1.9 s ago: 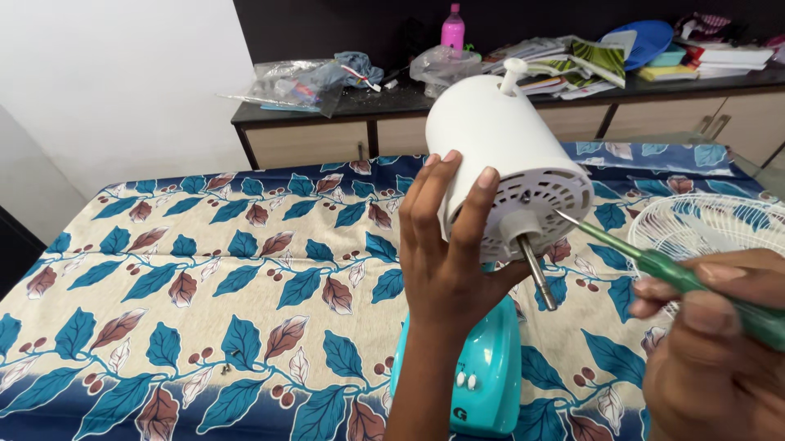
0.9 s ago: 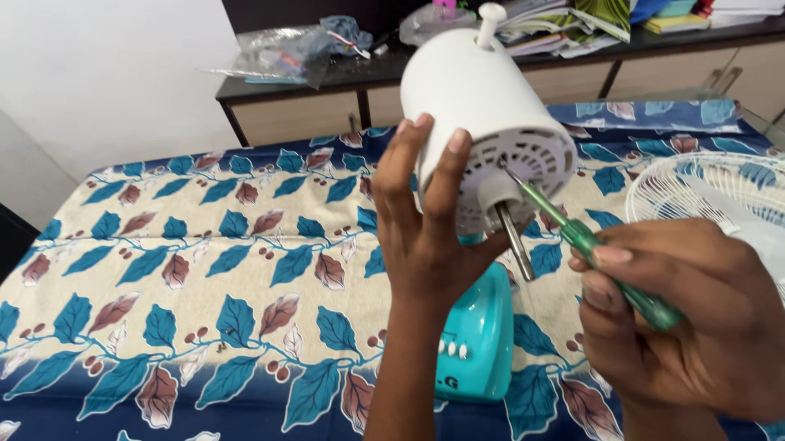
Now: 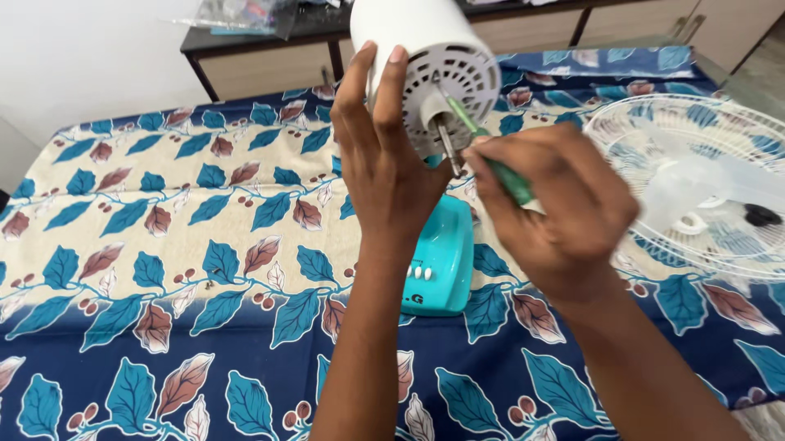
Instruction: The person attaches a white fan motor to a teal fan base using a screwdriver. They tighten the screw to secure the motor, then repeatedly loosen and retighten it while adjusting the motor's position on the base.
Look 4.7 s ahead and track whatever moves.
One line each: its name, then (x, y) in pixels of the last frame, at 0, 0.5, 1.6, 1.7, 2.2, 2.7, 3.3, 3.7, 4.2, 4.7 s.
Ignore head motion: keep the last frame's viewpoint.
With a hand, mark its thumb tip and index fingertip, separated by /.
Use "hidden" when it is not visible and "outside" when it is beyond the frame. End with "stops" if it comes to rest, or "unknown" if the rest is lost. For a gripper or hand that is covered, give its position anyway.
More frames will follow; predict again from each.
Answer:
green-handled screwdriver: (482, 138) (469, 131) (468, 122) (490, 133) (472, 128) (477, 113) (501, 141) (494, 142) (464, 129) (466, 128)
left hand: (471, 123)/(396, 71) (449, 151)/(436, 37) (437, 165)/(452, 42) (433, 170)/(450, 44) (436, 165)/(450, 43) (429, 172)/(449, 48) (431, 181)/(447, 50) (432, 167)/(446, 48) (434, 166)/(446, 49) (438, 155)/(448, 45)
right hand: (468, 151)/(489, 142) (482, 165)/(479, 136) (475, 128)/(485, 144) (479, 128)/(487, 132) (475, 148)/(490, 144) (485, 113)/(462, 137) (494, 145)/(495, 143) (480, 142)/(482, 144) (472, 140)/(481, 138) (472, 142)/(490, 155)

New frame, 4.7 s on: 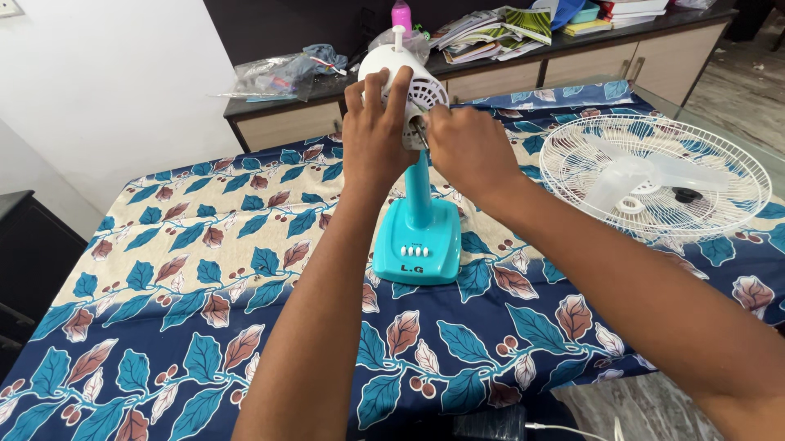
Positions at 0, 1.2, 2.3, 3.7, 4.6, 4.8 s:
green-handled screwdriver: (427, 114) (438, 116) (429, 110) (433, 115) (431, 116) (443, 120)
left hand: (414, 136)/(408, 66) (409, 149)/(408, 69) stops
right hand: (431, 121)/(444, 130) (433, 120)/(438, 110) (428, 109)/(435, 129) (431, 115)/(433, 120) (433, 108)/(427, 132) (433, 121)/(435, 120)

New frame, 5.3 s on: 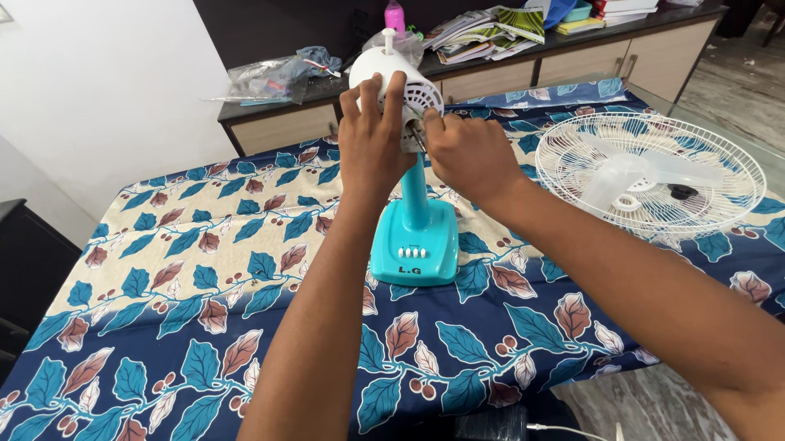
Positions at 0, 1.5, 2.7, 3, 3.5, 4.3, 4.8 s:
green-handled screwdriver: (423, 119) (451, 138) (442, 127) (441, 125) (432, 120) (441, 118) (430, 116)
left hand: (402, 150)/(400, 72) (418, 39)/(401, 8) (431, 70)/(420, 60) (429, 69)/(418, 58) (428, 67)/(418, 58) (424, 72)/(415, 60) (421, 73)/(413, 59)
right hand: (432, 132)/(435, 122) (451, 144)/(442, 134) (432, 130)/(430, 116) (432, 129)/(430, 117) (431, 129)/(433, 115) (433, 120)/(432, 109) (439, 132)/(446, 128)

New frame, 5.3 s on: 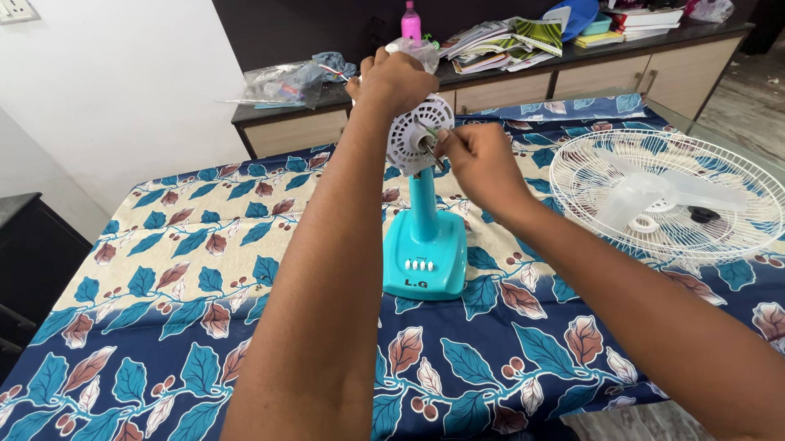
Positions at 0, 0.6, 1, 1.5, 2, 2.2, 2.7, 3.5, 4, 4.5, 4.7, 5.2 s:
green-handled screwdriver: (438, 137) (459, 144) (452, 143) (436, 139) (438, 142) (440, 143) (439, 141) (453, 142) (461, 154) (460, 148) (460, 148) (444, 147)
right hand: (438, 132)/(435, 156) (451, 151)/(454, 136) (446, 151)/(448, 136) (463, 157)/(444, 128) (446, 154)/(445, 137) (442, 154)/(443, 138) (438, 139)/(428, 147) (440, 148)/(449, 138) (447, 155)/(458, 147) (449, 151)/(454, 145) (449, 151)/(454, 145) (444, 158)/(455, 148)

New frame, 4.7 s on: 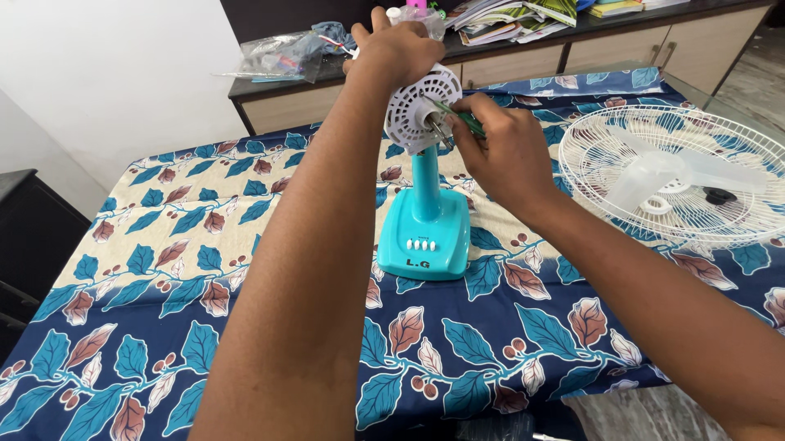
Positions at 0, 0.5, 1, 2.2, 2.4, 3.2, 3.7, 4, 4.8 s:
green-handled screwdriver: (462, 118) (445, 116) (447, 113) (448, 115) (447, 118) (500, 109) (489, 196) (487, 190) (482, 214)
left hand: (432, 55)/(425, 34) (431, 55)/(422, 36) (427, 55)/(421, 36) (424, 53)/(418, 37) (424, 51)/(416, 37) outside (399, 218)/(387, 199) (376, 244)/(371, 231) (251, 267)/(253, 256)
right hand: (450, 120)/(456, 114) (445, 128)/(457, 117) (443, 107)/(443, 129) (446, 120)/(450, 130) (442, 114)/(440, 133) (511, 116)/(496, 134) (491, 197)/(484, 207) (490, 191)/(483, 201) (480, 221)/(482, 211)

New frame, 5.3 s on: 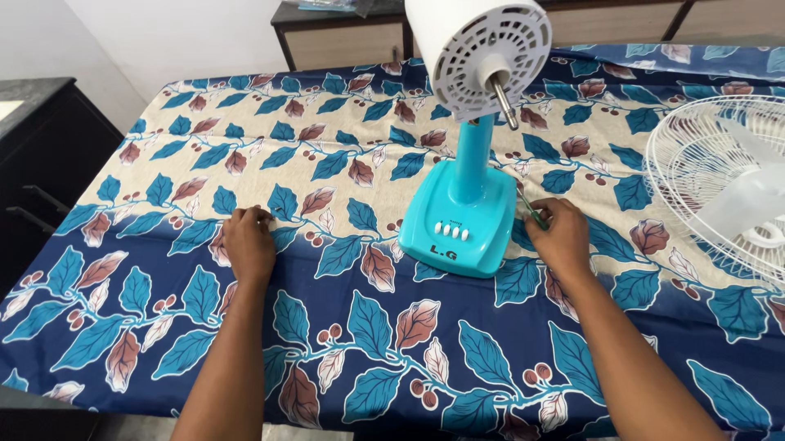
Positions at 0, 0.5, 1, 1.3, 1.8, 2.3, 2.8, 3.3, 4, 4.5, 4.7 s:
small metal screw: hidden hidden hidden hidden hidden hidden hidden (471, 200) (496, 200) (500, 205) (503, 204)
left hand: (264, 223)/(269, 216) (266, 219)/(267, 216) (269, 218)/(265, 208) (265, 220)/(266, 213) (261, 223)/(255, 198) (266, 221)/(260, 196) (261, 215)/(255, 197) (479, 199)/(467, 172) (494, 200)/(478, 171) (499, 206)/(484, 176) (501, 203)/(484, 175)
right hand: (528, 221)/(534, 207) (529, 220)/(534, 204) (524, 223)/(532, 208) (524, 221)/(532, 207) (522, 220)/(532, 208) (521, 223)/(529, 215) (523, 220)/(532, 206) (509, 215)/(508, 197) (499, 213)/(495, 196) (504, 213)/(504, 202) (505, 211)/(507, 204)

